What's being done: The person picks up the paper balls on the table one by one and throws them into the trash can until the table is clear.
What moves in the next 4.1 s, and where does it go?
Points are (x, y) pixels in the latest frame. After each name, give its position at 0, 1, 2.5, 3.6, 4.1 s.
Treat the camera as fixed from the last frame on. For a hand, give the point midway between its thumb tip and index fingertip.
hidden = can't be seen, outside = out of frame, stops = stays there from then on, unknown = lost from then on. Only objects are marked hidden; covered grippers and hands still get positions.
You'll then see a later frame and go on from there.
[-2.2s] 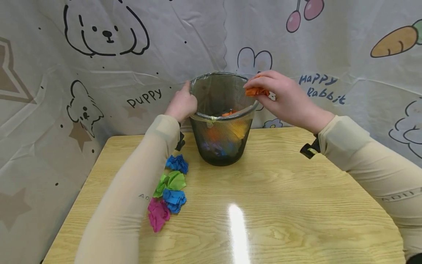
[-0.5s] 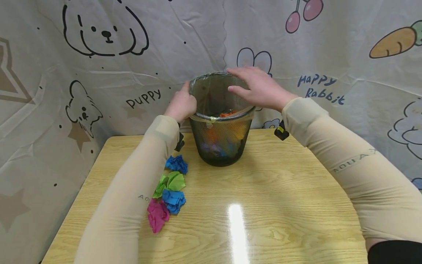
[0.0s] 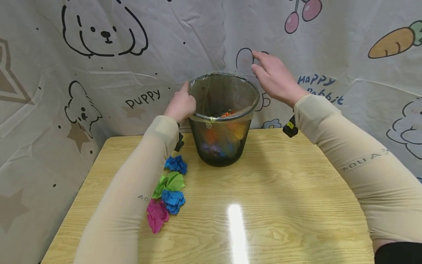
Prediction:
left hand: (184, 90) (185, 84) (162, 121) (169, 137) (168, 143)
right hand: (246, 61) (246, 86) stops

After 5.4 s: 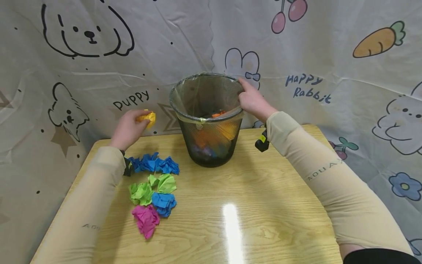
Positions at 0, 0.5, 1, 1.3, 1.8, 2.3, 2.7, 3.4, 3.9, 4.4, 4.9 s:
yellow paper ball: (148, 120) (148, 92) (178, 83) (196, 96) (199, 106) (195, 137) stops
left hand: (148, 117) (148, 91) (177, 84) (194, 98) (198, 105) (202, 99) (192, 88) (154, 89) (162, 123) (172, 152) (176, 159)

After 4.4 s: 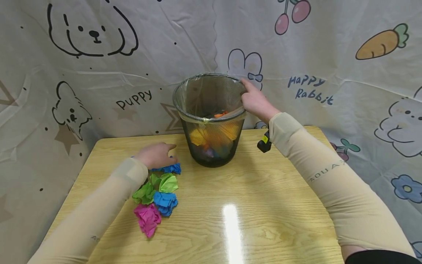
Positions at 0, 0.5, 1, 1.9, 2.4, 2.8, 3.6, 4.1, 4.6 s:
blue paper ball: (173, 169) (177, 163) (179, 163) (177, 163) (174, 156) (164, 145) (153, 117) (155, 93) (168, 80)
left hand: (174, 152) (178, 159) (180, 162) (174, 161) (171, 153) (164, 142) (153, 116) (155, 96) (169, 83)

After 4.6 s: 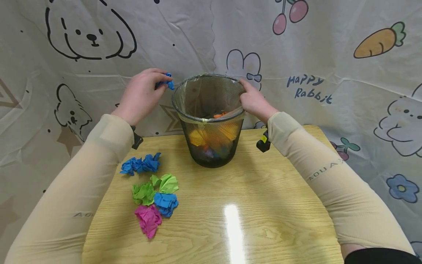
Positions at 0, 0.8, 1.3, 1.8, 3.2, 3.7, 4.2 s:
blue paper ball: (167, 81) (198, 94) (201, 101) (202, 104) (208, 118) stops
left hand: (168, 85) (197, 97) (201, 103) (204, 98) (156, 92) (140, 126) (135, 157)

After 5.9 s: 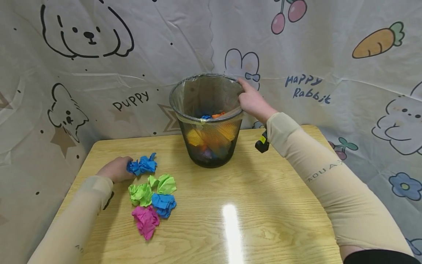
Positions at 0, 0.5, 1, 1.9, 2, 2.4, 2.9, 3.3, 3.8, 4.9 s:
blue paper ball: (133, 167) (128, 165) (120, 150) (136, 104) (139, 100) (149, 88) (170, 80) (191, 85) (195, 92) hidden
left hand: (132, 167) (129, 164) (123, 149) (143, 104) (145, 101) (154, 89) (174, 82) (193, 87) (197, 95) (178, 80)

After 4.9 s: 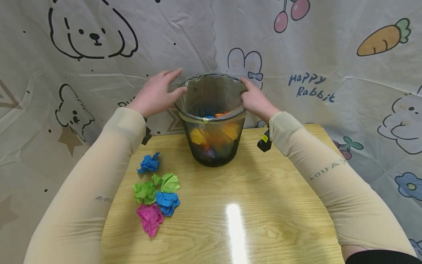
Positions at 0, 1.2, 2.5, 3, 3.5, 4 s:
left hand: (182, 80) (153, 126) (158, 159) (155, 163) (154, 164) (151, 155)

